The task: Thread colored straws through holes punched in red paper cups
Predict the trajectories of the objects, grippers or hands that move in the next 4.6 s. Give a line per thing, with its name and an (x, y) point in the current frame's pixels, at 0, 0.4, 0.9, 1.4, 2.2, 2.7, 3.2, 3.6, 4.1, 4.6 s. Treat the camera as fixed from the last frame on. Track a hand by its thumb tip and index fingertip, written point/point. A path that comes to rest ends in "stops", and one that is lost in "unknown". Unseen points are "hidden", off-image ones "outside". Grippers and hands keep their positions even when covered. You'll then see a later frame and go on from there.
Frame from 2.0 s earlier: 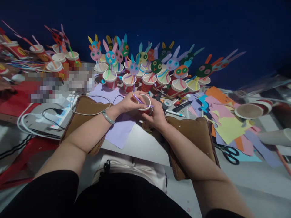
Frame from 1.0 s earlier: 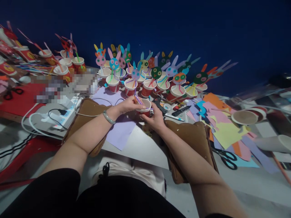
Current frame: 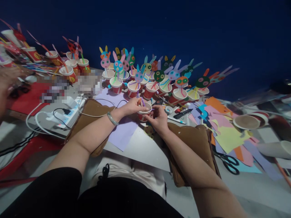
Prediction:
purple straw: (143, 102) (142, 102) (142, 102) (146, 105) (147, 106) (147, 106) (150, 109) (151, 111) stops
left hand: (150, 110)/(148, 105) (151, 111)/(144, 110) (153, 110)/(144, 106) (147, 92)/(143, 102) (150, 99)/(148, 102) (150, 98)/(147, 103) (151, 103)/(150, 107) (152, 107)/(151, 110) (150, 116)/(147, 111) (147, 111)/(145, 113)
right hand: (142, 115)/(150, 109) (143, 115)/(151, 111) (148, 110)/(152, 111) (149, 111)/(153, 111) (150, 110)/(154, 111) (152, 110)/(154, 111) (155, 112)/(157, 112) (155, 115)/(156, 115) (155, 116)/(156, 117) (153, 117)/(150, 114)

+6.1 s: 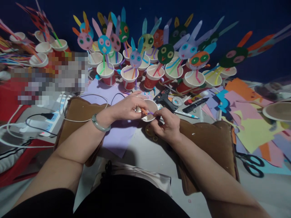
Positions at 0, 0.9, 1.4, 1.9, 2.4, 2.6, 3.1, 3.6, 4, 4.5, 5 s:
red paper cup: (148, 111) (147, 111) (147, 112) (147, 110) (148, 110) (149, 107) (152, 104) (152, 105) (154, 106) (144, 106) (144, 108)
purple straw: (151, 113) (150, 113) (148, 105) (149, 101) (150, 99) (153, 98) (159, 93) (161, 91) (162, 89) (149, 98) (147, 97)
orange straw: (144, 112) (143, 109) (142, 103) (143, 101) (144, 99) (145, 96) (153, 88) (156, 88) (157, 87) hidden hidden
left hand: (143, 114)/(144, 116) (142, 111)/(145, 113) (147, 110)/(144, 111) (148, 109)/(144, 109) (153, 106)/(143, 108) (142, 80)/(146, 98) (140, 106)/(151, 88) (147, 108)/(154, 87) (148, 105)/(153, 90) outside/(273, 183) (192, 137)/(181, 130)
right hand: (154, 118)/(153, 119) (153, 118)/(152, 120) (156, 112)/(153, 111) (158, 104)/(160, 102) (159, 104)/(161, 102) (160, 104)/(163, 101) (164, 101)/(165, 98) (166, 102)/(163, 97) (165, 102)/(164, 99) (155, 105)/(150, 103) (159, 101)/(155, 99)

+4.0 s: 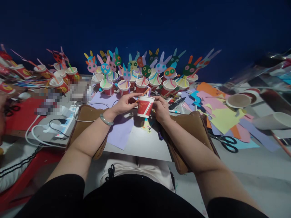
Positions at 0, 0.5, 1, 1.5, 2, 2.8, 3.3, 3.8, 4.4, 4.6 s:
red paper cup: (145, 106) (138, 107) (138, 108) (139, 109) (138, 110) (139, 112) (140, 112) (142, 108) stops
purple straw: (149, 93) (141, 100) (139, 100) (138, 99) (140, 100) (142, 104) (144, 104) (148, 101) stops
orange straw: (145, 92) hidden hidden hidden hidden (138, 103) (140, 104) (144, 101) stops
left hand: (140, 105)/(143, 94) (213, 152)/(211, 133) (166, 115)/(161, 115) (143, 102)/(138, 104) (143, 102)/(138, 106) (144, 103)/(139, 101) (141, 97)/(140, 97) (140, 106)/(134, 107) (141, 105)/(138, 101) (139, 103)/(140, 100)
right hand: (153, 102)/(152, 100) (146, 105)/(142, 104) (148, 102)/(146, 101) (146, 104)/(143, 103) (142, 101)/(143, 104) (140, 108)/(141, 107) (141, 107)/(141, 109) (144, 104)/(146, 106) stops

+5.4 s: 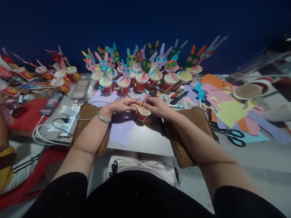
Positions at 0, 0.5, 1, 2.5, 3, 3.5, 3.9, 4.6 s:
red paper cup: (144, 113) (140, 117) (140, 118) (141, 116) (141, 113) (140, 112) (141, 107) (138, 102)
purple straw: (146, 101) (142, 107) hidden hidden (144, 104) (144, 105) (145, 100) (139, 92)
orange straw: (142, 104) (137, 110) (136, 114) (138, 111) (140, 104) (139, 104) (140, 102) (134, 91)
left hand: (139, 110)/(142, 108) (133, 120)/(130, 115) (132, 123)/(127, 117) (135, 120)/(129, 115) (140, 112)/(134, 110) (140, 112)/(137, 107) (143, 118)/(147, 97) (140, 108)/(141, 90)
right hand: (142, 104)/(143, 106) (140, 111)/(142, 114) (139, 114)/(137, 117) (141, 113)/(141, 116) (142, 109)/(142, 111) (142, 109)/(144, 111) (142, 104)/(145, 106) (145, 94)/(148, 95)

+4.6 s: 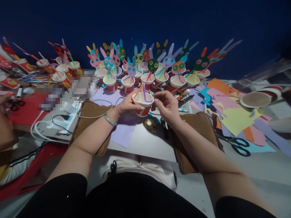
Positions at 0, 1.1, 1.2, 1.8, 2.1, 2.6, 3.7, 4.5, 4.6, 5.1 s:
red paper cup: (143, 104) (142, 104) (142, 105) (139, 106) (139, 106) (140, 107) (143, 112) stops
purple straw: (145, 94) (149, 92) (148, 92) (142, 100) (142, 101) (143, 101) stops
orange straw: (139, 92) (141, 90) (141, 90) (134, 103) (134, 104) hidden hidden (138, 108) stops
left hand: (145, 110)/(146, 91) (143, 104)/(144, 91) (141, 103)/(145, 93) (142, 92)/(141, 93) (142, 93)/(141, 94) (143, 94)/(145, 95) (149, 101)/(145, 100) (147, 98)/(145, 98) (147, 98)/(145, 99) (146, 101)/(144, 100)
right hand: (152, 97)/(154, 97) (158, 93)/(158, 96) (159, 93)/(158, 96) (148, 102)/(149, 103) (146, 105)/(146, 103) (140, 113)/(144, 108) (144, 104)/(148, 106) (144, 104)/(146, 106) stops

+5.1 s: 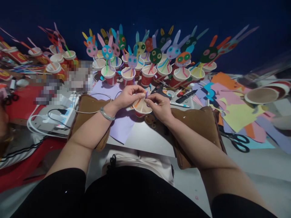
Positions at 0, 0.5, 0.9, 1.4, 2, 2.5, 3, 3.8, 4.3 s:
red paper cup: (142, 108) (143, 108) (142, 108) (141, 104) (143, 102) (142, 103) (142, 101) (147, 102) (150, 103)
purple straw: (146, 96) (146, 96) (146, 101) (144, 97) (142, 92) (139, 91) (142, 93) (151, 96) (151, 98)
orange straw: (138, 104) (138, 104) (137, 103) (135, 99) (137, 93) hidden hidden (139, 103) hidden
left hand: (148, 95)/(145, 94) (148, 97)/(145, 95) (148, 96)/(143, 94) (146, 91)/(140, 89) (144, 83)/(138, 87) (140, 86)/(136, 89) (139, 87)/(135, 90) (146, 91)/(140, 91) (149, 100)/(143, 97)
right hand: (143, 99)/(145, 101) (143, 100)/(146, 102) (146, 100)/(145, 97) (138, 115)/(140, 100) (141, 104)/(141, 98) (143, 100)/(140, 99) (145, 97)/(141, 97) (144, 113)/(141, 94) (143, 113)/(142, 95)

